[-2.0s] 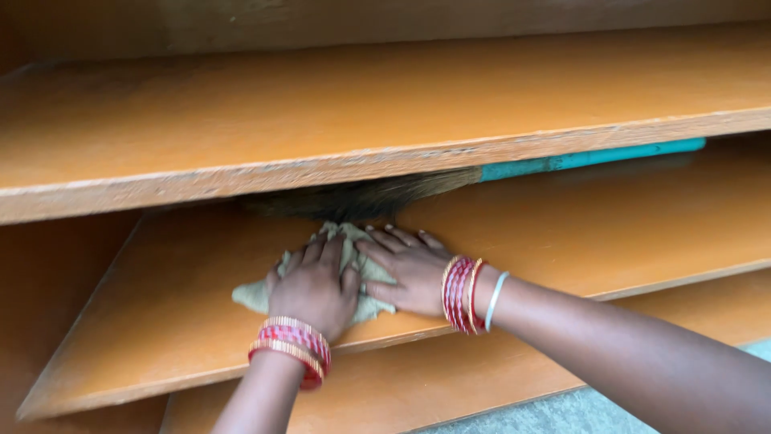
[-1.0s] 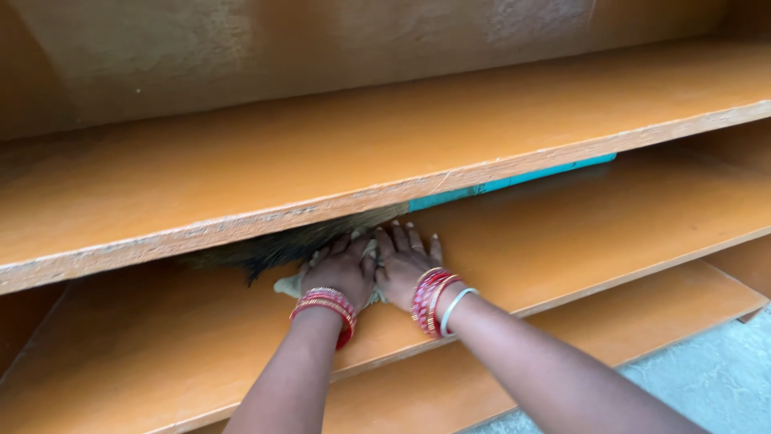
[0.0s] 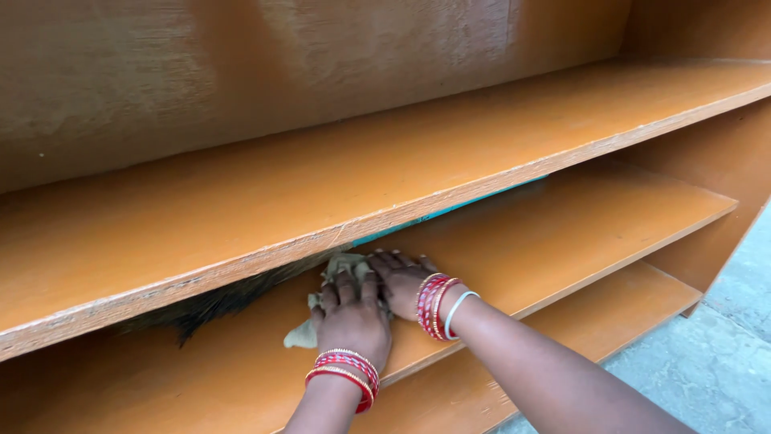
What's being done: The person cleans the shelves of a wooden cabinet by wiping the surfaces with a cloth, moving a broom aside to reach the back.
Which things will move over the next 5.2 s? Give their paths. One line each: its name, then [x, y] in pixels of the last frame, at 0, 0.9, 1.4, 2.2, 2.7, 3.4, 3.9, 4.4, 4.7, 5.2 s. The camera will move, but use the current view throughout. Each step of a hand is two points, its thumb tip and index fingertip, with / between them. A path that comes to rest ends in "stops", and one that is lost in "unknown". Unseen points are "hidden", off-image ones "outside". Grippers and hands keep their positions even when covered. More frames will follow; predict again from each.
beige cleaning cloth: [337, 295] [292, 309] [277, 326] [311, 321] [274, 327] [258, 362] [344, 303] [348, 307] [404, 273] [388, 295]
left hand: [376, 307]/[359, 271] [330, 321]/[321, 288] [306, 340]/[295, 316] [343, 353]/[327, 310] [280, 357]/[284, 313] [273, 387]/[259, 369] [377, 334]/[373, 303] [389, 335]/[383, 316] [455, 301]/[440, 255] [421, 338]/[401, 312]
right hand: [377, 292]/[370, 257] [335, 310]/[327, 272] [305, 351]/[290, 308] [351, 358]/[337, 335] [290, 341]/[299, 293] [273, 400]/[254, 350] [394, 315]/[383, 278] [396, 329]/[381, 283] [452, 281]/[443, 237] [410, 324]/[401, 277]

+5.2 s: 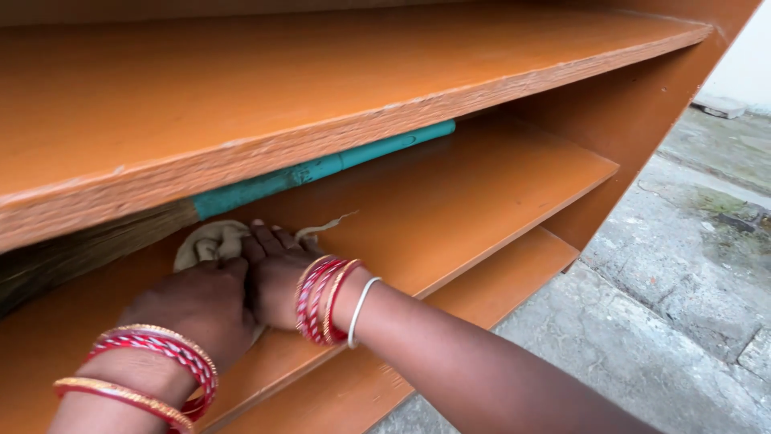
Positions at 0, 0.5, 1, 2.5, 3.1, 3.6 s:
beige cleaning cloth: [219, 263] [348, 198] [327, 213] [79, 291] outside outside
left hand: [254, 310]/[238, 281] [375, 231]/[385, 185] [363, 252]/[363, 208] [99, 348]/[108, 292] outside outside
right hand: [248, 295]/[244, 240] [396, 222]/[391, 193] [381, 243]/[374, 194] [102, 331]/[127, 253] outside/[41, 350] outside

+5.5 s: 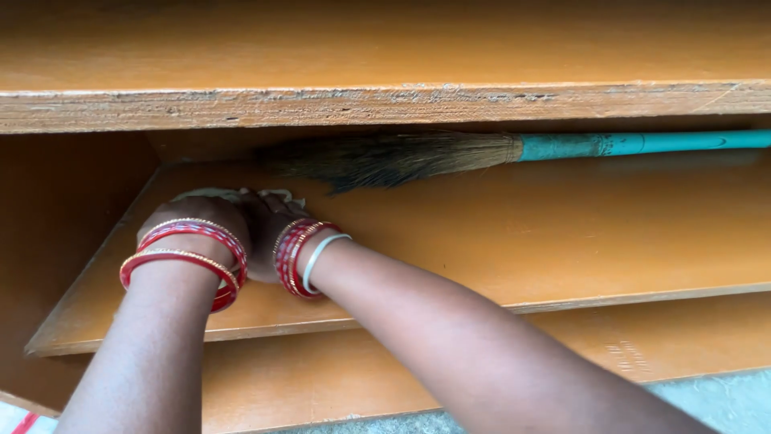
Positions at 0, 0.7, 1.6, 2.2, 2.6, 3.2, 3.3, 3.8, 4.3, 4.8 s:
beige cleaning cloth: [217, 217] [222, 206] [244, 225] [388, 268] [319, 222] [412, 270] [399, 249] [473, 298] [493, 234] [514, 243]
right hand: [222, 254]/[225, 206] [247, 250]/[250, 197] [250, 264]/[257, 217] [409, 300]/[398, 256] [323, 270]/[337, 210] [462, 322]/[454, 249] [432, 294]/[433, 228] [499, 363]/[484, 274] [520, 267]/[519, 214] [540, 297]/[535, 227]

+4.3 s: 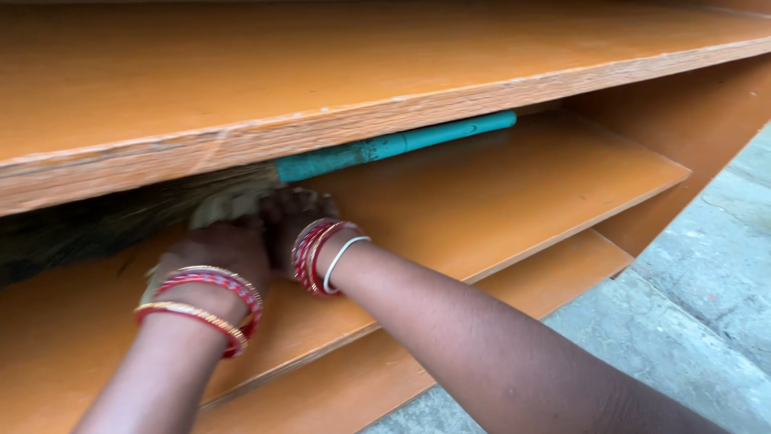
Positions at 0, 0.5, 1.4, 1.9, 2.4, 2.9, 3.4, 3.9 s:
beige cleaning cloth: [217, 229] [232, 232] [298, 214] [327, 196] [394, 223] [354, 244] [174, 285] outside
left hand: [248, 249]/[239, 244] [267, 267]/[256, 263] [336, 240]/[328, 221] [360, 223]/[360, 197] [429, 262]/[431, 218] [374, 288]/[389, 237] [194, 325]/[203, 308] outside
right hand: [264, 252]/[258, 204] [268, 274]/[259, 212] [340, 231]/[336, 189] [375, 230]/[365, 188] [439, 272]/[435, 218] [398, 301]/[394, 236] [215, 315]/[236, 257] outside/[4, 270]

